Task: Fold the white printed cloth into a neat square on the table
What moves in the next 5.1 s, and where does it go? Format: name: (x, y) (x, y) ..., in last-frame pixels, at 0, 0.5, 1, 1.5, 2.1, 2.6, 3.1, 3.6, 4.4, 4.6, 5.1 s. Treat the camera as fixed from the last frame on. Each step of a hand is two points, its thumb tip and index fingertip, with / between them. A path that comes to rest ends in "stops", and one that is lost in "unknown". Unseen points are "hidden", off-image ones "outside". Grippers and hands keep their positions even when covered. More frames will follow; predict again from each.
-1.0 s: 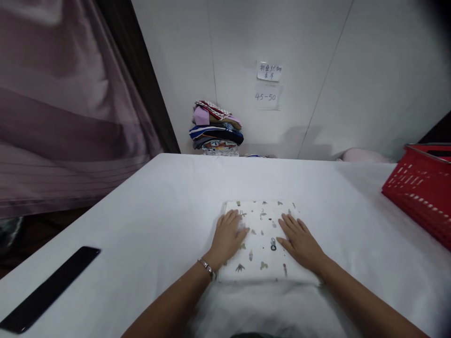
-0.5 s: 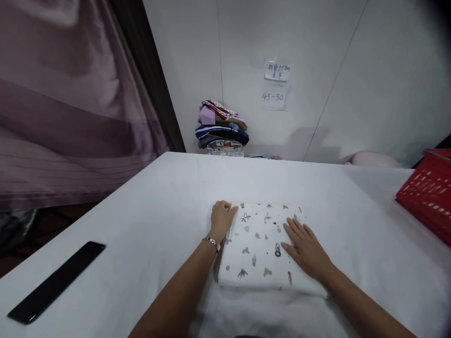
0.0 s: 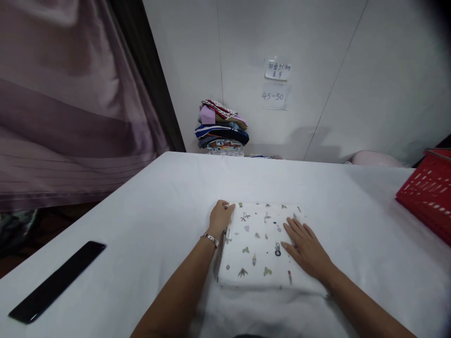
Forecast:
left hand: (233, 205)/(229, 206) (234, 203)/(231, 203) (234, 203)/(231, 202) (235, 203)/(232, 203) (240, 209)/(234, 204) (243, 227)/(240, 218) (232, 218)/(228, 225) (233, 235)/(227, 242) (232, 224)/(229, 232) (230, 225)/(228, 231) (235, 235)/(228, 227)
right hand: (285, 245)/(283, 224) (284, 242)/(282, 223) (275, 215)/(278, 202) (297, 206)/(298, 210) (292, 217)/(293, 203) (283, 233)/(284, 217) (283, 233)/(284, 217) (283, 233)/(284, 218) (282, 232)/(282, 219) (281, 232)/(282, 219) (310, 241)/(314, 225)

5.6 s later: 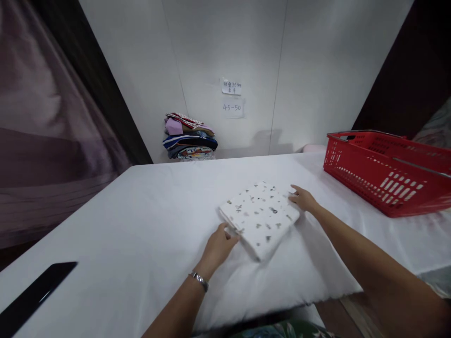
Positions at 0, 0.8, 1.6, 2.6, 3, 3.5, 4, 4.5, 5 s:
left hand: (234, 233)/(226, 224) (227, 214)/(229, 208) (235, 221)/(239, 218) (234, 221)/(238, 221) (233, 221)/(238, 218) (231, 220)/(239, 216) (231, 221)/(238, 217) (233, 221)/(239, 216) (254, 240)/(257, 227)
right hand: (289, 199)/(291, 187) (249, 228)/(248, 222) (248, 219)/(246, 223) (248, 226)/(243, 222) (251, 229)/(239, 218) (252, 231)/(237, 220) (266, 254)/(249, 240) (266, 258)/(250, 244) (261, 216)/(256, 205)

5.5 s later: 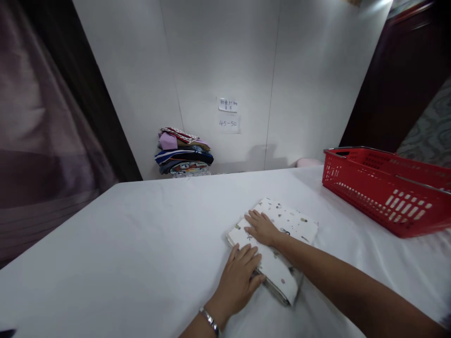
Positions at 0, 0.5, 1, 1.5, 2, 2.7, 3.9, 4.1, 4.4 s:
white printed cloth: (273, 240) (273, 240) (272, 241) (274, 231) stops
left hand: (264, 281)/(265, 260) (262, 279)/(264, 259) (260, 282)/(264, 257) (255, 273)/(261, 250) (231, 233)/(232, 230) (234, 234)/(235, 230) (233, 231)/(234, 231) (234, 232)/(234, 228) (233, 231)/(234, 225)
right hand: (246, 230)/(245, 218) (251, 218)/(251, 209) (275, 209)/(281, 207) (275, 200)/(279, 200) (248, 231)/(248, 233) (241, 230)/(243, 234) (240, 229)/(243, 234) (240, 231)/(242, 233) (239, 235)/(241, 232)

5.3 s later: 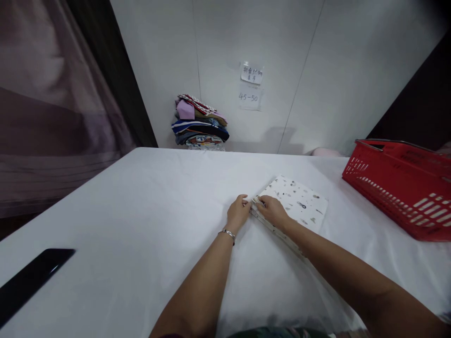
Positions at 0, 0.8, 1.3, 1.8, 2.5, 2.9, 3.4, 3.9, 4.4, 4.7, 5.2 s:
left hand: (249, 203)/(249, 198) (252, 201)/(251, 198) (254, 198)/(250, 194) (246, 204)/(248, 200) (253, 203)/(254, 202) (253, 202)/(254, 203) (254, 204)/(254, 203) (262, 215)/(269, 212) (264, 215)/(270, 212) (264, 219)/(272, 214) (266, 215)/(271, 214)
right hand: (258, 204)/(258, 207) (256, 204)/(256, 205) (255, 206)/(258, 204) (261, 204)/(260, 202) (269, 221)/(259, 206) (306, 249)/(289, 228) (307, 253)/(295, 235) (281, 225)/(279, 226) (285, 224)/(280, 224) (289, 226)/(281, 224) (283, 227)/(277, 224)

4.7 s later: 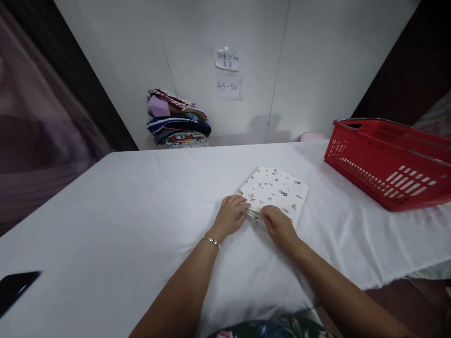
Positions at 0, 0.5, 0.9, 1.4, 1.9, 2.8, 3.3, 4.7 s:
right hand: (267, 216)/(259, 216) (261, 218)/(256, 217) (265, 218)/(256, 209) (260, 222)/(254, 219) (262, 219)/(256, 217) (260, 217)/(256, 218) (261, 217)/(257, 215) (268, 227)/(258, 216)

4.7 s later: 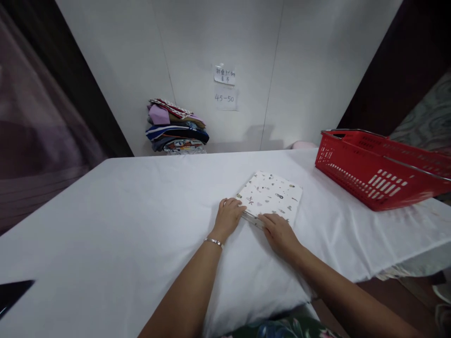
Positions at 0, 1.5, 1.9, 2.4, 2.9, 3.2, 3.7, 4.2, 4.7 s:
left hand: (242, 211)/(247, 210) (257, 219)/(257, 215) (253, 216)/(254, 212) (255, 215)/(256, 208) (249, 213)/(252, 211) (248, 213)/(251, 209) (250, 213)/(253, 211) (253, 215)/(254, 220) (257, 214)/(256, 222)
right hand: (267, 226)/(257, 217) (265, 196)/(260, 194) (257, 194)/(256, 191) (251, 193)/(254, 192) (254, 203)/(254, 197) stops

